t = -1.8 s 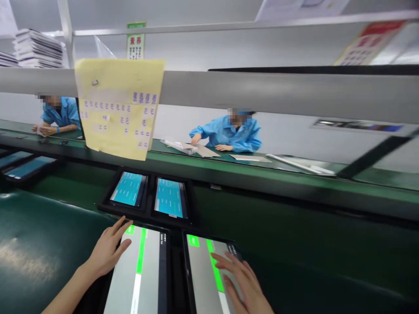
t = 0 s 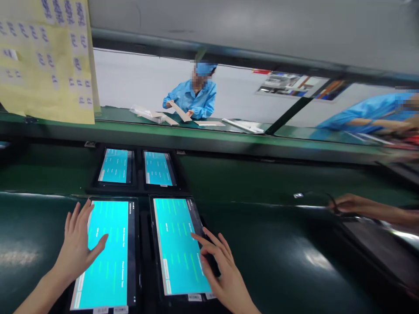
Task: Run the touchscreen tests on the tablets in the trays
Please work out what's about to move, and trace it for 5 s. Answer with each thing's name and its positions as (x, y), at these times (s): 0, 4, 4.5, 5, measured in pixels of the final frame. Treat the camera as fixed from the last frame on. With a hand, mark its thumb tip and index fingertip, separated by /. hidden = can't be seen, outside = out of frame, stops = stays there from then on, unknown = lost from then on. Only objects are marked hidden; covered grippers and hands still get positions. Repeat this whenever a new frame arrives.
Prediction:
right hand: (201, 256)/(200, 258) (223, 262)/(218, 261) (220, 261)/(216, 260) (217, 253)/(214, 252)

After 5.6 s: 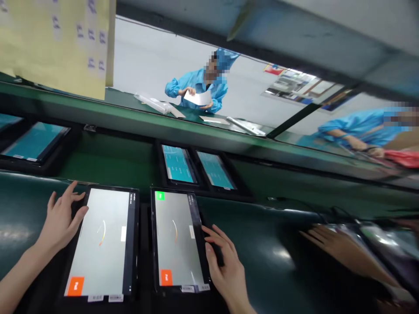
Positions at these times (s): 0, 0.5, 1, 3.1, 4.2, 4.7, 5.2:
black tray of tablets: (144, 247) (144, 247) (144, 247) (266, 179) (221, 179) stops
black tray of tablets: (198, 169) (198, 169) (198, 169) (154, 173) (147, 284) stops
black touchscreen tablet: (178, 165) (178, 165) (178, 165) (138, 167) (106, 268) (103, 274) (103, 274)
left hand: (85, 205)/(80, 186) (89, 207)/(82, 185) (91, 211)/(82, 184) (146, 219)/(146, 191) (98, 225)/(89, 192) (81, 281)/(55, 234) (111, 260)/(108, 226)
right hand: (207, 246)/(204, 242) (181, 228)/(176, 225) (163, 208)/(158, 206) (294, 191)/(291, 197) unknown

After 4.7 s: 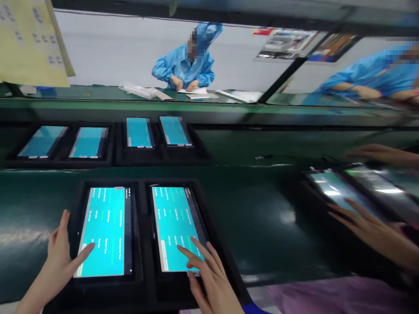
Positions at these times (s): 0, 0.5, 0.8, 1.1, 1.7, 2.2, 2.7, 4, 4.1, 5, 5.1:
black touchscreen tablet: (106, 231) (106, 231) (106, 231) (106, 231) (106, 231) (106, 231) (107, 232) (112, 272) (117, 270) (111, 253) (110, 250)
left hand: (89, 239)/(65, 211) (111, 224)/(105, 199) (133, 199)/(131, 187) (131, 196)/(131, 188) (132, 193)/(132, 187) (120, 188)/(120, 183) (107, 186)/(104, 189) (117, 188)/(141, 182) (124, 190)/(146, 185) (97, 191)/(119, 185) (100, 195)/(114, 186)
right hand: (192, 272)/(185, 265) (206, 226)/(203, 215) (197, 210)/(195, 205) (197, 212)/(197, 205) (198, 210)/(196, 203) (197, 212)/(196, 204) (197, 210)/(195, 207) unknown

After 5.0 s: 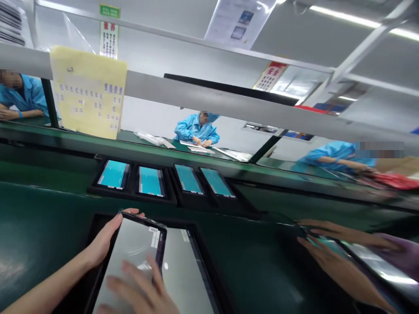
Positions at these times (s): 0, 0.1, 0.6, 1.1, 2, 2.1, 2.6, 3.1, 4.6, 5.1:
black touchscreen tablet: (131, 269) (128, 268) (119, 255) (121, 227) (128, 230) (128, 230) (99, 235) (81, 266) hidden hidden
left hand: (123, 212)/(136, 212) (124, 216)/(131, 212) (99, 202)/(111, 203) (99, 184)/(109, 176) (113, 198)/(127, 189) (113, 199)/(127, 190) (52, 202)/(85, 204) (54, 233)/(64, 241) unknown
right hand: outside/(104, 306) (150, 285)/(140, 268) (170, 250)/(170, 229) (117, 274)/(133, 226) (124, 288)/(128, 246) (123, 289)/(128, 247) (156, 288)/(148, 270) (153, 308)/(148, 282) (170, 261)/(170, 234) (169, 266)/(177, 221)

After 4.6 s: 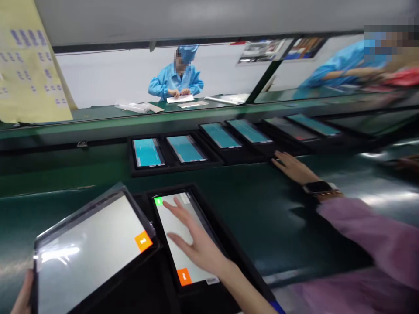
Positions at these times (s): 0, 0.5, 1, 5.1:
right hand: (167, 235)/(163, 209) (161, 247)/(163, 198) (165, 254)/(174, 203) unknown

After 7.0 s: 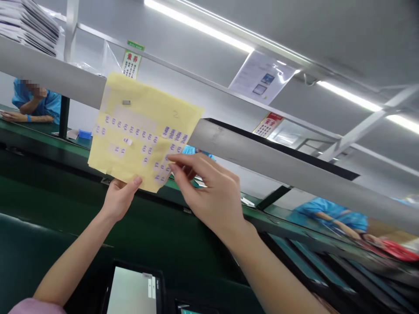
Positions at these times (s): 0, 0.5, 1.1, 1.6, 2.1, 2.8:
yellow sticker sheet: (141, 133) (138, 138) (138, 137) (138, 139) (132, 138) (145, 140)
left hand: (141, 177)/(137, 157) (140, 183)/(144, 157) (144, 166)/(152, 140) (143, 168)/(149, 138) (140, 164)/(148, 135) (117, 274)/(121, 252)
right hand: (174, 167)/(166, 164) (176, 149)/(171, 138) (168, 127)/(163, 132) (170, 133)/(161, 125) (165, 130)/(160, 139) (138, 298)/(129, 306)

